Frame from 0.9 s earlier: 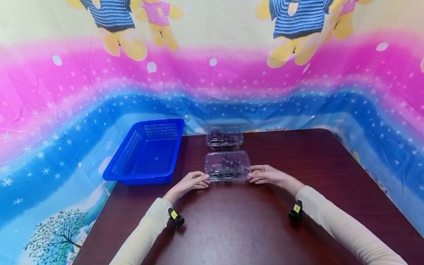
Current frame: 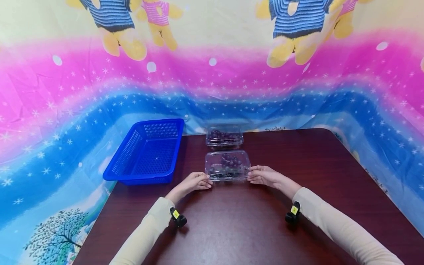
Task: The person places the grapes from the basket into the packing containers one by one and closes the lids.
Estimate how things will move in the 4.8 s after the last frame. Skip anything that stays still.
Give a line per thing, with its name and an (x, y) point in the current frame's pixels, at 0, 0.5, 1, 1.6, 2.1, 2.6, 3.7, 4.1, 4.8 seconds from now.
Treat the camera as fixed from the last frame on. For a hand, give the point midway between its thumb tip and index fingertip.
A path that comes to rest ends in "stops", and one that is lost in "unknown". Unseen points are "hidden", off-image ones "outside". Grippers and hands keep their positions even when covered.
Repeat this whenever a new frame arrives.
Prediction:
left hand: (212, 179) (213, 179) (212, 179) (211, 179) (210, 178) (209, 174) (210, 168) (214, 168) (216, 170)

